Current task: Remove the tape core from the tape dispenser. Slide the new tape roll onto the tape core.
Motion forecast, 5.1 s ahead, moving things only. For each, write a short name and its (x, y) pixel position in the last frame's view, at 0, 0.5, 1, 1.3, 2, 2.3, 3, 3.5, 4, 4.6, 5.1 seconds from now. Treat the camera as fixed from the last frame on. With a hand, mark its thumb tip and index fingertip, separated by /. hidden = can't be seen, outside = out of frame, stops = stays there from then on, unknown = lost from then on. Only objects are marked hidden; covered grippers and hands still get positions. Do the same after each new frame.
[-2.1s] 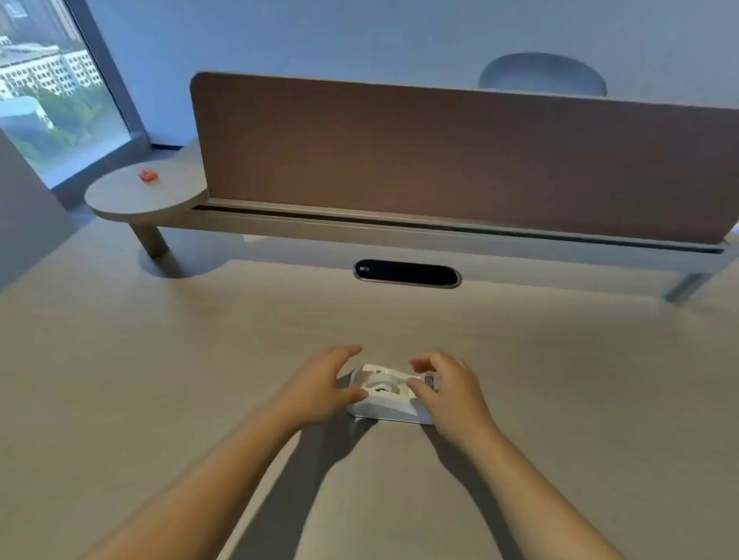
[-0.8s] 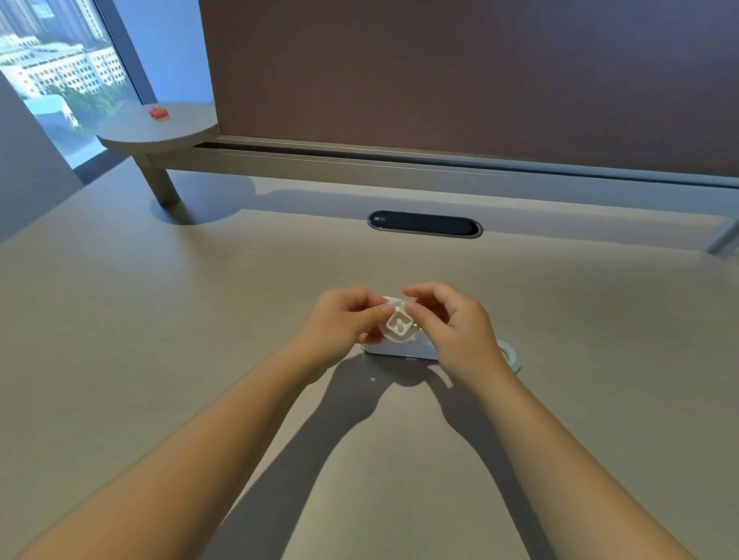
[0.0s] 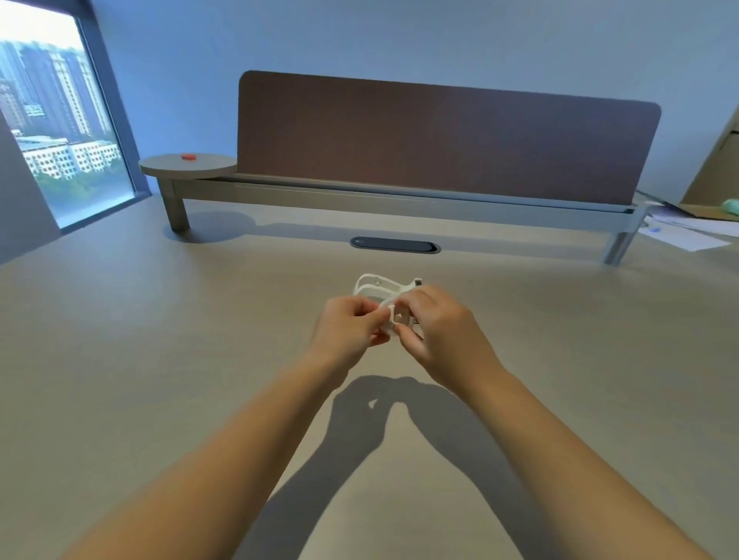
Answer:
empty white tape ring: (389, 309) (392, 342) (395, 344) (390, 347) stops
square white tape core: (400, 314) (419, 323) (460, 317) (511, 324) (481, 309) (437, 312) (427, 319) (428, 313) (433, 323) (431, 322) (413, 310)
full translucent tape roll: (462, 317) (462, 317) (463, 320) (464, 321) (446, 312) (420, 320) (418, 320) (424, 317) (432, 325) (431, 323) (415, 315)
left hand: (392, 300)/(400, 318) (385, 321)/(386, 314) (396, 319)/(393, 313) (461, 316)/(461, 300) (440, 304)/(455, 311) (415, 305)/(432, 312) (417, 313)/(426, 318) (416, 302)/(431, 310) (432, 320)/(429, 322) (429, 316)/(424, 319) (411, 305)/(421, 305)
right hand: (395, 324)/(395, 312) (418, 321)/(418, 313) (457, 319)/(460, 306) (502, 328)/(507, 316) (475, 311)/(481, 296) (430, 316)/(437, 301) (425, 321)/(425, 309) (423, 312)/(425, 289) (437, 318)/(435, 320) (433, 315)/(436, 322) (439, 302)/(430, 300)

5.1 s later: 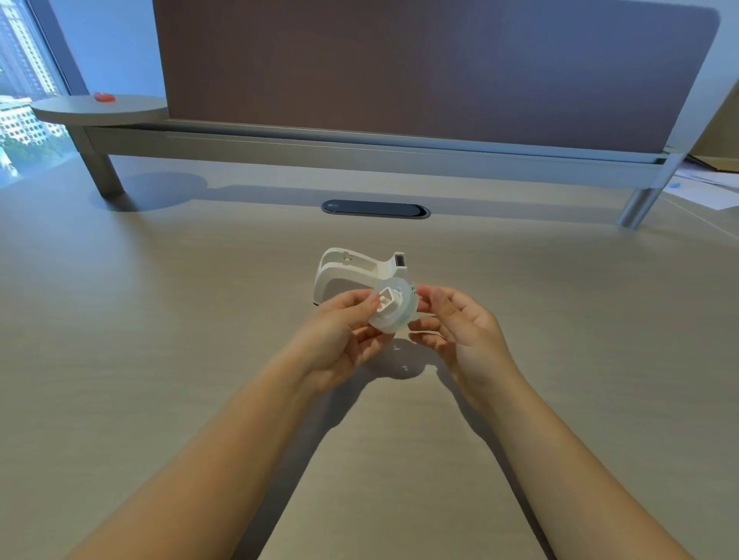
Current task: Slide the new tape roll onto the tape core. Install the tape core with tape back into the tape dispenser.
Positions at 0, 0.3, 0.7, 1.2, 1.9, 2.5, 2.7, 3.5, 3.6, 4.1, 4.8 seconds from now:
square white tape core: (388, 303) (397, 317) (406, 321) (396, 319) (345, 250) (348, 264) stops
full translucent tape roll: (394, 305) (399, 316) (406, 317) (397, 314) (347, 246) (352, 259) stops
left hand: (387, 292)/(399, 293) (392, 294)/(404, 305) (396, 303)/(407, 303) (386, 300)/(397, 300) (338, 231)/(340, 224) (343, 241)/(349, 238) (342, 240)/(352, 240) (341, 232)/(351, 242) (337, 231)/(346, 242) (339, 249)/(343, 242) (347, 258)/(343, 242)
right hand: (424, 288)/(413, 286) (414, 310)/(401, 294) (412, 306)/(412, 306) (403, 307)/(401, 309) (366, 271)/(377, 242) (359, 273)/(367, 251) (361, 274)/(364, 252) (359, 243)/(360, 253) (362, 241)/(362, 254) (346, 247)/(363, 249) (372, 240)/(360, 245)

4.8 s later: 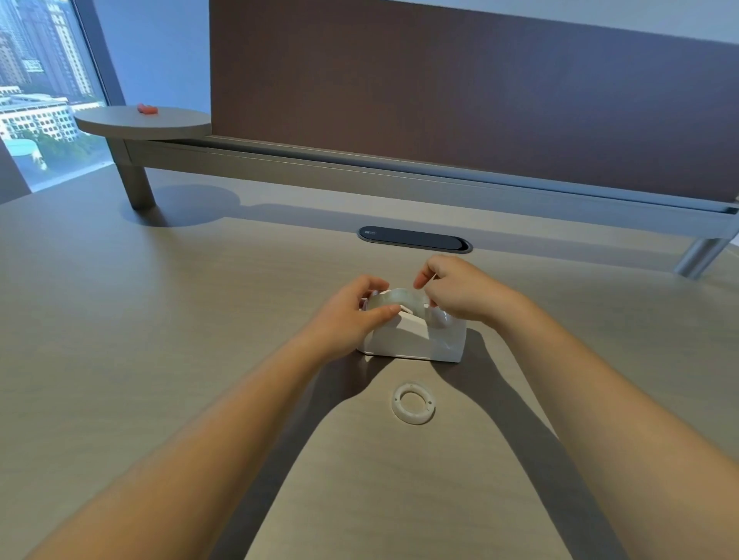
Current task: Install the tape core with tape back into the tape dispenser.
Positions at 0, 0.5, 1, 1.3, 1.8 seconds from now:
right hand: (427, 283)/(411, 286) (447, 279)/(449, 291) (448, 298)/(460, 308) (452, 307)/(455, 337) (454, 322)/(469, 340)

